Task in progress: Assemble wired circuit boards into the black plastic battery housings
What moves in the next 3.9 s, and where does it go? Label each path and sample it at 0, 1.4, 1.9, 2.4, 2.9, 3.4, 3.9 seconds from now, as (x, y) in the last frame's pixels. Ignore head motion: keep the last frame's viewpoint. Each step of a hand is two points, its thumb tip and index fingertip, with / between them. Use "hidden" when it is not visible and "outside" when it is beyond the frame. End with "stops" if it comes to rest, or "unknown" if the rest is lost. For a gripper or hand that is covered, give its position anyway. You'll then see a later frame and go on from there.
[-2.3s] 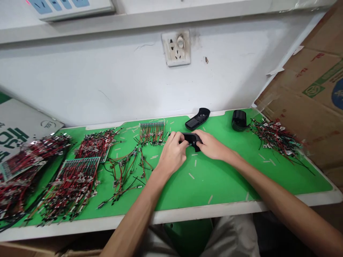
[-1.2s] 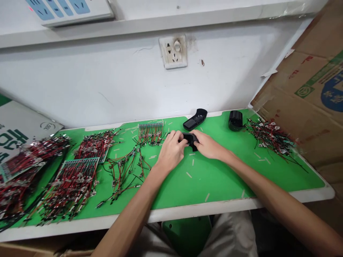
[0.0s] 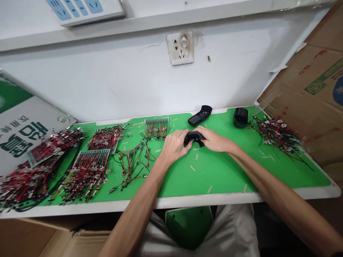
black plastic battery housing: (200, 116) (200, 116) (200, 116) (200, 116) (190, 125) (191, 138) (192, 138)
small circuit board with red and black wires: hidden (159, 150) (184, 171) stops
small circuit board with red and black wires: hidden (151, 141) (158, 135) (173, 142) (178, 142) hidden hidden
left hand: (191, 142)/(190, 133) (153, 140)/(153, 142) (163, 138)/(158, 136) (174, 143)/(179, 143) (177, 144)/(182, 145) (187, 142)/(192, 143) (186, 143)/(192, 145)

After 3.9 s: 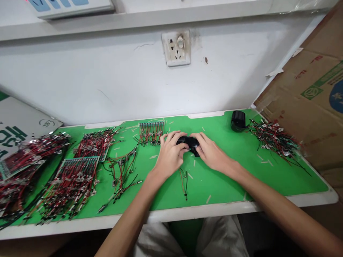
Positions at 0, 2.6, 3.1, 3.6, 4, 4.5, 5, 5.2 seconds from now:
black plastic battery housing: (238, 120) (238, 120) (238, 120) (238, 120) (235, 120) (198, 154) (193, 164) (194, 164)
small circuit board with red and black wires: (184, 183) (179, 163) (168, 162) (170, 173) (175, 178) (181, 180) hidden hidden
left hand: (184, 149)/(189, 150) (182, 162)/(178, 161) (172, 159)/(173, 161) (177, 174)/(179, 170) (174, 179)/(180, 175) (179, 182)/(186, 181) (185, 172)/(193, 170) (184, 172)/(194, 171)

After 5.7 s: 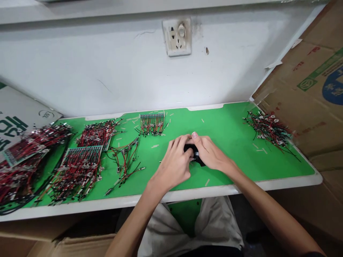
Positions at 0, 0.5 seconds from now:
left hand: (186, 160)/(193, 157) (190, 158)/(194, 147)

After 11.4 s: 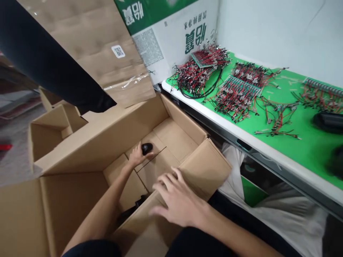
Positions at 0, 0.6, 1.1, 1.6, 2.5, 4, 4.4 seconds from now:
black plastic battery housing: (146, 148) (137, 196) (183, 204) (315, 228) outside outside outside
black plastic battery housing: hidden hidden hidden (334, 197) outside outside outside
loose tangle of wired circuit boards: (279, 117) (279, 117) (279, 117) (279, 117) (279, 117) (289, 106) (296, 106)
large open cardboard box: (137, 168) (145, 154) (154, 139) (267, 114) stops
left hand: (152, 152)/(142, 143) (142, 203)/(145, 198) unknown
right hand: (154, 202)/(155, 187) (162, 193)/(155, 188) (165, 167)/(160, 160) outside/(320, 182) outside outside outside

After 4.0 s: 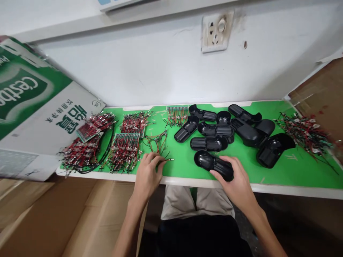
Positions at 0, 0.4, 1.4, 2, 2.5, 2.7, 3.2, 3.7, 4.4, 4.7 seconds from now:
black plastic battery housing: (213, 165) (214, 162) (215, 160) (212, 169) (214, 172) (213, 171) (210, 167) (210, 166) (210, 165) (209, 162)
loose tangle of wired circuit boards: (158, 146) (158, 147) (155, 140) (156, 145) (157, 149) (158, 151) (161, 153) (162, 155) (158, 148) (163, 142)
left hand: (165, 161)/(167, 162) (159, 147)/(155, 146) (172, 155)/(173, 156) (146, 129)/(145, 130) (156, 134)/(154, 136) (156, 131)/(154, 134) (167, 134)/(164, 137) (169, 133)/(165, 137) (180, 143)/(173, 145) (181, 151)/(177, 150)
right hand: (214, 171)/(220, 159) (213, 167)/(220, 156) (220, 167)/(223, 156) (214, 175)/(226, 160) (218, 188)/(239, 156) (216, 184)/(221, 154) (210, 175)/(222, 155) (210, 174)/(223, 154) (211, 173)/(220, 154) (211, 171)/(221, 152)

